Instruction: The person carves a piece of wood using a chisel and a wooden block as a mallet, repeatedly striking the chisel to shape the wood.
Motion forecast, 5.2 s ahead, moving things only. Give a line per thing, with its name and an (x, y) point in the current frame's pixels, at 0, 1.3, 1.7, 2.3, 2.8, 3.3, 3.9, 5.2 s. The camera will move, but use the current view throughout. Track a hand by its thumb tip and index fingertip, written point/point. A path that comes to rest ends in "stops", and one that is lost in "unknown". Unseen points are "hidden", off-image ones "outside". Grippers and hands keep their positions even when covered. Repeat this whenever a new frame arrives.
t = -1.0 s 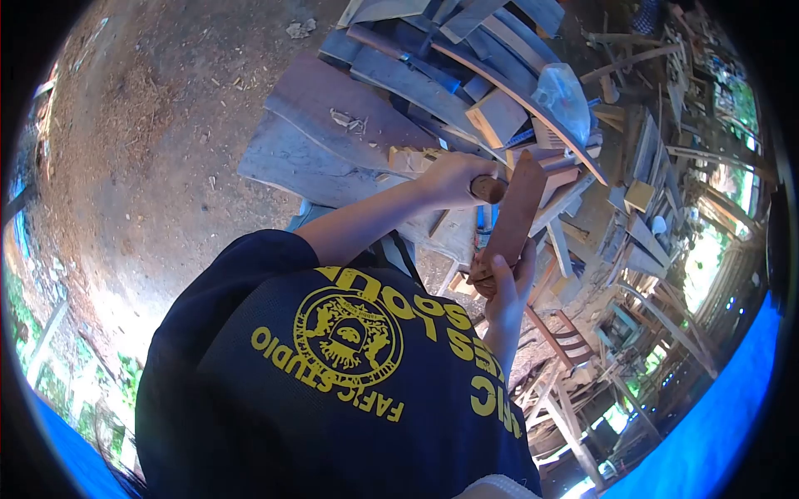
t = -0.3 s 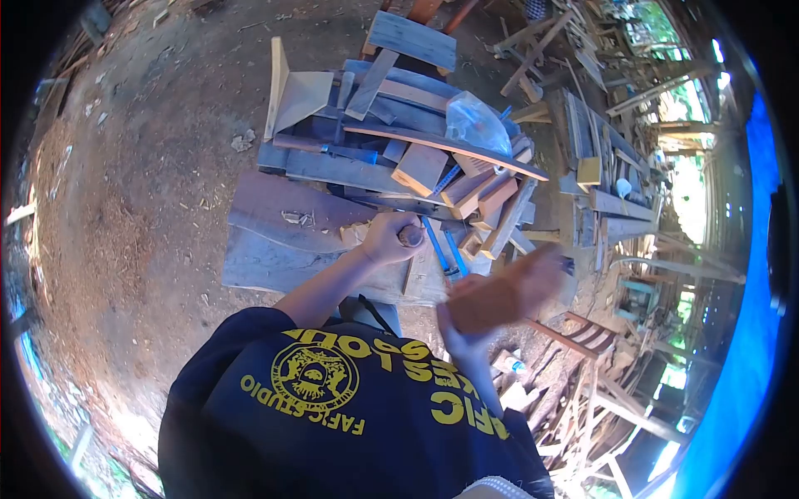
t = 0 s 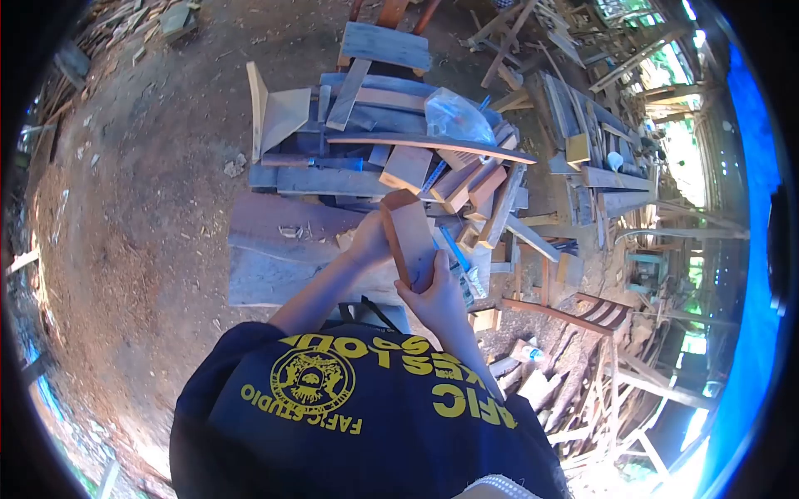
reddish-brown wooden block mallet: (409, 238) (451, 275) (456, 290) (429, 263) (453, 233) (397, 254) (491, 251) (474, 243)
left hand: (412, 238)/(410, 220) outside (439, 315)/(434, 253) (409, 231)/(404, 232) (409, 234)/(403, 234) (398, 235)/(396, 225) outside (414, 245)/(404, 224)
right hand: (398, 285)/(434, 260) (421, 308)/(447, 305) (430, 320)/(446, 305) (424, 312)/(444, 263) (431, 306)/(435, 285) (403, 302)/(412, 285) (460, 284)/(461, 271) (433, 309)/(441, 278)

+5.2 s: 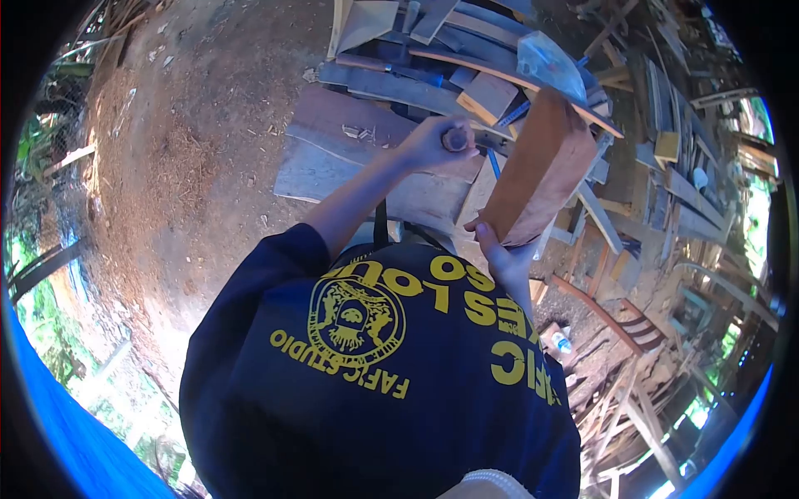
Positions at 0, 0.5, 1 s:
reddish-brown wooden block mallet: (539, 168) (596, 210) (559, 253)

